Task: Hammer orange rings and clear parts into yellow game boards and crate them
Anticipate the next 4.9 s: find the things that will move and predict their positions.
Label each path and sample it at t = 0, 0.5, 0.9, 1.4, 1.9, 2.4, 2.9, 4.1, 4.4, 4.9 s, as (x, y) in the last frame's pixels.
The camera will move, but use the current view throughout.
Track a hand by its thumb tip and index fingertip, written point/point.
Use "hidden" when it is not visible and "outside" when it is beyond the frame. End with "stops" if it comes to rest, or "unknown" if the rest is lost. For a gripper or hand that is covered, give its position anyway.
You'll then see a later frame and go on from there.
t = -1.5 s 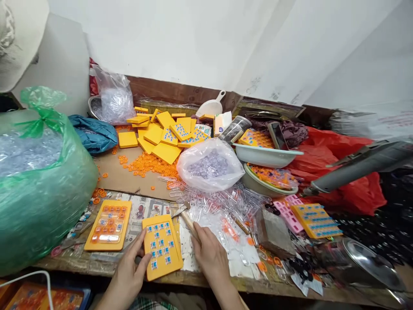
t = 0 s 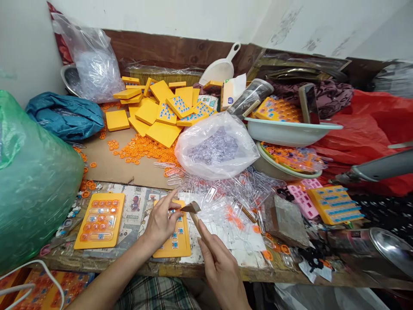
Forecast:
hammer with wooden handle: (197, 222) (198, 223) (196, 225) (219, 237) (215, 234) (189, 223) (202, 227) (209, 228) (210, 229) (187, 221)
left hand: (179, 211)/(178, 188) (177, 212)/(180, 191) (177, 213)/(179, 190) (145, 168)/(147, 168) (155, 189)/(160, 182) (170, 211)/(177, 194) (171, 212)/(174, 192) (135, 164)/(138, 164) (142, 172)/(147, 170) (165, 209)/(170, 191)
right hand: (201, 242)/(198, 218) (205, 244)/(199, 221) (202, 245)/(198, 222) (217, 249)/(218, 231) (211, 245)/(215, 225) (199, 241)/(194, 217) (201, 242)/(201, 219) (206, 240)/(212, 221) (205, 239)/(215, 221) (191, 235)/(188, 212)

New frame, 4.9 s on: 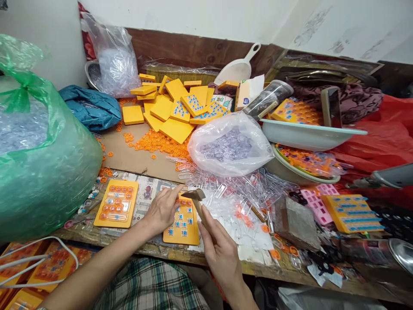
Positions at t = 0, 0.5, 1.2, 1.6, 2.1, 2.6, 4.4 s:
hammer with wooden handle: (201, 212) (213, 213) (210, 217) (185, 209) (219, 218) (222, 220) hidden
left hand: (177, 201)/(183, 185) (159, 167)/(163, 163) (170, 193)/(175, 181) (172, 201)/(176, 186) (145, 162)/(148, 157) (147, 157)/(150, 156) (165, 168)/(170, 163)
right hand: (203, 226)/(201, 205) (208, 222)/(213, 205) (206, 227)/(211, 210) (195, 225)/(188, 204) (212, 228)/(217, 211) (217, 227)/(224, 214) unknown

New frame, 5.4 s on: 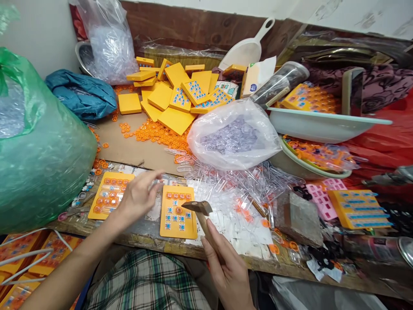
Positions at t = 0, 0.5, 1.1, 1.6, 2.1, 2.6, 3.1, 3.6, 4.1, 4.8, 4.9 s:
hammer with wooden handle: (206, 226) (209, 228) (188, 224) (212, 226) (231, 230) (201, 235) (192, 233) (189, 232) (269, 225) (195, 232) (201, 236)
left hand: (160, 185)/(165, 173) (163, 164)/(168, 162) (161, 149)/(168, 144) (157, 145)/(161, 144) (161, 152)/(163, 143) (163, 217)/(174, 198) (163, 218)/(172, 199) (163, 218)/(168, 197) (171, 152)/(176, 155) (173, 219)/(181, 208) (173, 219)/(179, 205)
right hand: (206, 244)/(206, 220) (208, 245)/(210, 221) (197, 244)/(191, 219) (209, 239)/(213, 219) (225, 244)/(234, 226) (201, 253)/(202, 231) (197, 255)/(192, 232) (196, 250)/(192, 228) (255, 234)/(273, 221) (205, 255)/(202, 231) (207, 257)/(203, 234)

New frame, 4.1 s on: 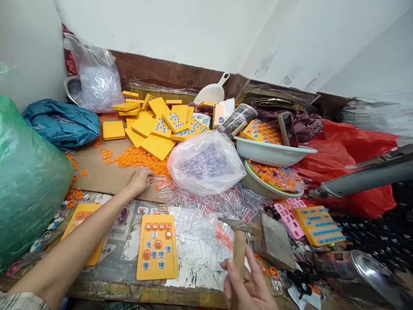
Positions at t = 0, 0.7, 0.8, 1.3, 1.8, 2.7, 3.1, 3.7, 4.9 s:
hammer with wooden handle: (239, 247) (171, 264) (177, 268) (196, 254) (199, 252) (187, 274) (195, 260) (200, 253) (165, 277)
left hand: (151, 175)/(155, 178) (149, 251)/(158, 236) (149, 250)/(157, 233) (134, 203)/(138, 195) (126, 173)/(127, 172) (156, 250)/(165, 227) (147, 197)/(153, 193) (152, 176)/(154, 176) (140, 265)/(142, 236)
right hand: (228, 258)/(244, 242) (182, 292)/(177, 262) (184, 294)/(177, 265) (191, 271)/(196, 248) (194, 265)/(200, 245) (188, 296)/(183, 265) (190, 279)/(194, 254) (194, 267)/(202, 245) (172, 301)/(165, 271)

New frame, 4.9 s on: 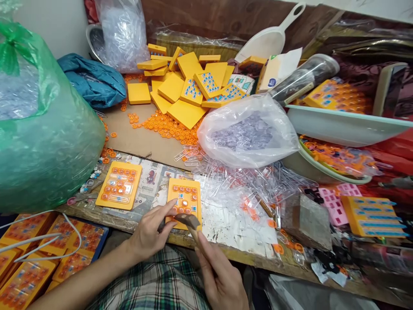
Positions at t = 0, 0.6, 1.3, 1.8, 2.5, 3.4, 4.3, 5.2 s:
hammer with wooden handle: (196, 235) (208, 232) (239, 226) (239, 224) (239, 224) hidden (203, 217) (194, 214)
left hand: (172, 221)/(176, 199) (170, 212)/(168, 188) (130, 142)/(129, 135) (130, 133)/(126, 127) (130, 133)/(132, 129) (169, 167)/(174, 164) (172, 200)/(183, 183) (173, 201)/(188, 176)
right hand: (202, 254)/(198, 231) (208, 246)/(209, 226) (231, 233)/(242, 219) stops

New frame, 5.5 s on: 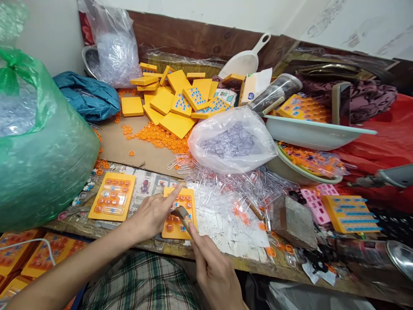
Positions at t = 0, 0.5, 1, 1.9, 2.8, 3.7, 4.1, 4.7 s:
yellow game board with blue pegs: (179, 214) (179, 214) (179, 214) (158, 225) (182, 218) (173, 216) (169, 213) (164, 215)
hammer with wooden handle: (187, 225) (193, 227) (204, 216) (177, 182) (205, 239) stops
clear plastic part: hidden hidden hidden hidden hidden (211, 175) (183, 218) (187, 209)
left hand: (165, 210)/(181, 184) (166, 209)/(178, 182) (164, 204)/(166, 186) (156, 222)/(150, 203) (181, 212)/(178, 199) (173, 212)/(172, 201) (181, 222)/(168, 208) (174, 219)/(162, 208)
right hand: (197, 246)/(188, 221) (200, 247)/(194, 222) (201, 227)/(206, 208) (189, 192)/(180, 178) (219, 149)/(220, 142) (211, 179)/(210, 171) (187, 223)/(187, 219) (180, 222)/(190, 211)

